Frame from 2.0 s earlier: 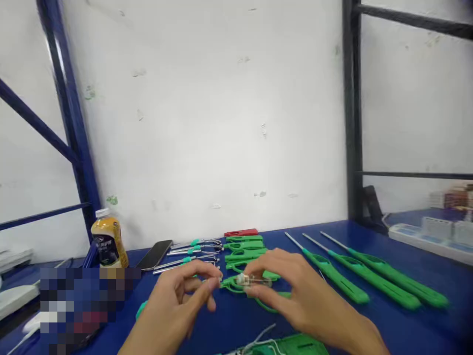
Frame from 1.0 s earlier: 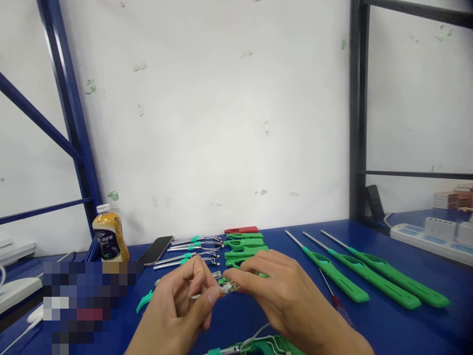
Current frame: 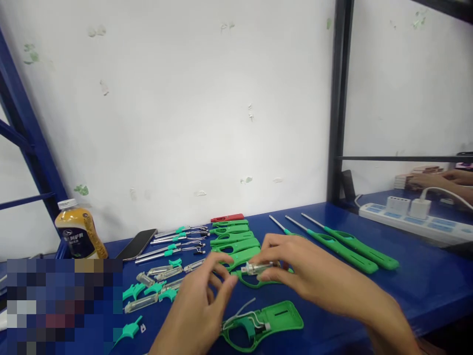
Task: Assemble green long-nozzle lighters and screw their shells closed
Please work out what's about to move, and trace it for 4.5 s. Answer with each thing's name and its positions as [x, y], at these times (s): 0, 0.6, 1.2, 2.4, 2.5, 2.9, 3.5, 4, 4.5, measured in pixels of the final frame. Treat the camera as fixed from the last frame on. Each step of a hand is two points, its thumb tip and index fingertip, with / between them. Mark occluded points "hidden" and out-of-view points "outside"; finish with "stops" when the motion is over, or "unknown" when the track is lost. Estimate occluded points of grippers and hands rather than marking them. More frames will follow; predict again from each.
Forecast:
clear plastic fuel tank: [258, 267] [270, 295] [270, 295] [271, 297] stops
green long-nozzle lighter body: [251, 325] [260, 325] stops
left hand: [237, 273]/[235, 270] [244, 300]/[251, 311] [246, 301]/[253, 313] [245, 299]/[254, 315] [246, 299]/[254, 315] [247, 301]/[255, 318] [248, 300]/[255, 314] stops
right hand: [260, 276]/[251, 273] [277, 299]/[273, 300] [276, 300]/[271, 300] [276, 311]/[276, 308] [278, 310]/[276, 308] [282, 307]/[276, 310] [277, 311]/[276, 309] [281, 311]/[276, 309] [277, 312]/[274, 305]

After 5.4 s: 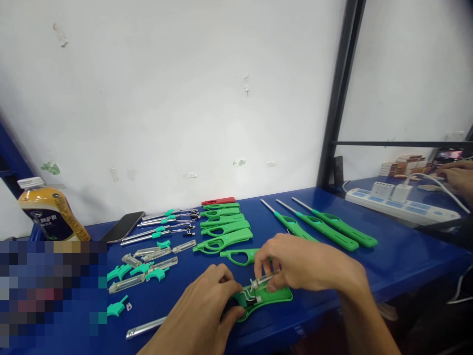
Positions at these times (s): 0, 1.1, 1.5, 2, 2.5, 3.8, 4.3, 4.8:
green long-nozzle lighter body: [251, 301] [251, 300] [250, 300] [250, 300] [250, 300] [251, 299] [248, 299] [238, 302]
left hand: [232, 308]/[244, 305] [235, 307]/[247, 302] [231, 306]/[246, 308] [232, 303]/[246, 310] [230, 303]/[245, 313] [229, 310]/[248, 307] [228, 302]/[252, 297] [202, 274]/[215, 270]
right hand: [272, 291]/[260, 286] [271, 285]/[257, 282] [265, 286]/[260, 291] [268, 282]/[252, 282] [271, 284]/[250, 287] [267, 277]/[264, 289] [273, 259]/[263, 265] [261, 260]/[254, 252]

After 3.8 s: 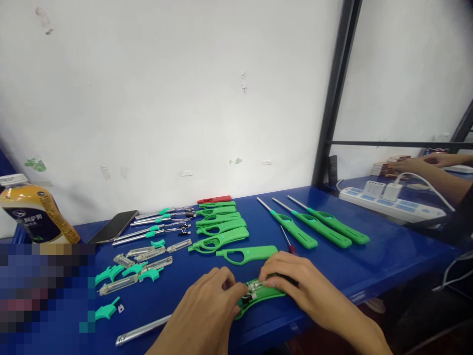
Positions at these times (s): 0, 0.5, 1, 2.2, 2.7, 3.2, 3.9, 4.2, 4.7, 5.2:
green long-nozzle lighter body: [247, 298] [243, 298] [233, 301] [231, 307] [232, 308] [234, 307] [231, 293] [237, 285] [243, 290] [222, 285]
green lighter shell cover: [248, 254] [248, 254] [245, 257] [244, 296] [245, 296] [243, 297] [243, 289] [250, 286] [255, 291] [236, 282]
left hand: [225, 310]/[244, 306] [223, 301]/[248, 296] [197, 274]/[210, 269] [200, 306]/[208, 314] [200, 305]/[206, 318] [202, 304]/[205, 319] [190, 288]/[197, 297] [203, 276]/[213, 279] [206, 278]/[224, 278] [191, 278]/[202, 279]
right hand: [263, 275]/[260, 288] [269, 258]/[259, 263] [257, 258]/[250, 251] [265, 294]/[250, 285] [264, 294]/[250, 285] [262, 289]/[253, 301] [249, 301]/[245, 288] [252, 301]/[247, 288] [254, 309]/[244, 284] [254, 287]/[247, 269]

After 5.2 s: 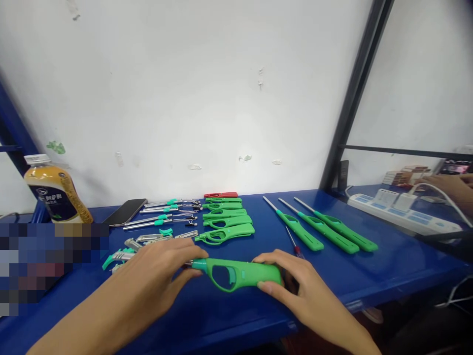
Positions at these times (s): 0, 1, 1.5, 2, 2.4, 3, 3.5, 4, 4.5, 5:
green long-nozzle lighter body: [228, 276] [226, 286] stops
left hand: [200, 265]/[210, 268] [131, 244]/[138, 247] [127, 270]/[125, 277] [120, 270]/[121, 276] [119, 267]/[125, 271] [132, 253]/[133, 257] [138, 255]/[141, 261] [148, 246]/[150, 253] [158, 249]/[150, 253] [153, 241]/[153, 251]
right hand: [260, 280]/[254, 263] [287, 251]/[280, 246] [288, 255]/[277, 254] [287, 256]/[277, 257] [287, 257]/[278, 258] [287, 258]/[278, 258] [287, 258]/[278, 259] [287, 256]/[277, 258] [286, 256]/[276, 255] [264, 292]/[256, 272]

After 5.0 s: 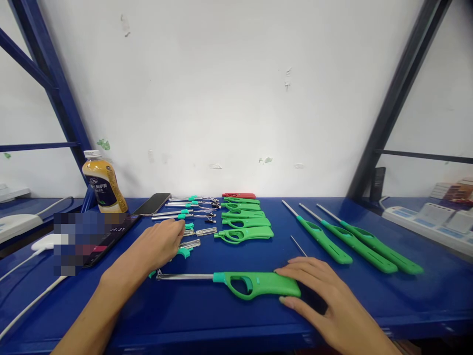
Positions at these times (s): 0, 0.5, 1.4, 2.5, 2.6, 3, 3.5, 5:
green long-nozzle lighter body: [243, 284] [254, 275] [254, 272] [264, 266] [259, 271] [265, 280] stops
red-handled screwdriver: [307, 259] [311, 265] [325, 232] [382, 302] [373, 301] [306, 258] [335, 264] [359, 224]
tiny metal screw: hidden hidden hidden hidden hidden hidden [273, 272] [307, 265]
left hand: [177, 232]/[177, 241] [188, 227]/[190, 233] [222, 234]/[223, 239] [194, 226]/[190, 229] [202, 231]/[200, 237] [238, 248]/[245, 255] [268, 271]/[278, 279] [301, 264]/[314, 250]
right hand: [284, 297]/[275, 275] [296, 269]/[288, 273] [334, 234]/[335, 220] [279, 282]/[279, 270] [274, 286]/[274, 272] [275, 260]/[273, 248] [401, 200]/[407, 265] [372, 183]/[339, 206]

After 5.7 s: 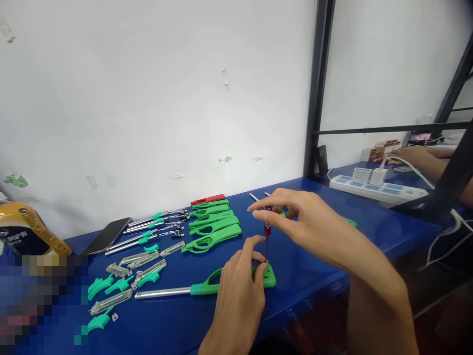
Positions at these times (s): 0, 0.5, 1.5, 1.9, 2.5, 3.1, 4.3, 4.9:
green long-nozzle lighter body: [218, 283] [219, 282] [229, 282] [207, 273] [196, 258] [201, 261] stops
red-handled screwdriver: [268, 230] [273, 236] [251, 238] [242, 238] [227, 231] [229, 226] [223, 235] [224, 234]
tiny metal screw: [267, 264] [272, 267] [255, 272] [231, 262] hidden hidden hidden hidden
left hand: [258, 265]/[266, 242] [263, 272]/[272, 251] [228, 286]/[238, 275] [206, 278]/[216, 254] [196, 262]/[202, 246] [201, 266]/[208, 251] stops
right hand: [255, 211]/[248, 213] [258, 216]/[252, 218] [244, 223]/[233, 219] [246, 230]/[223, 219] [236, 230]/[213, 226] [236, 212]/[208, 201] [222, 227]/[206, 216] [231, 220]/[201, 209]

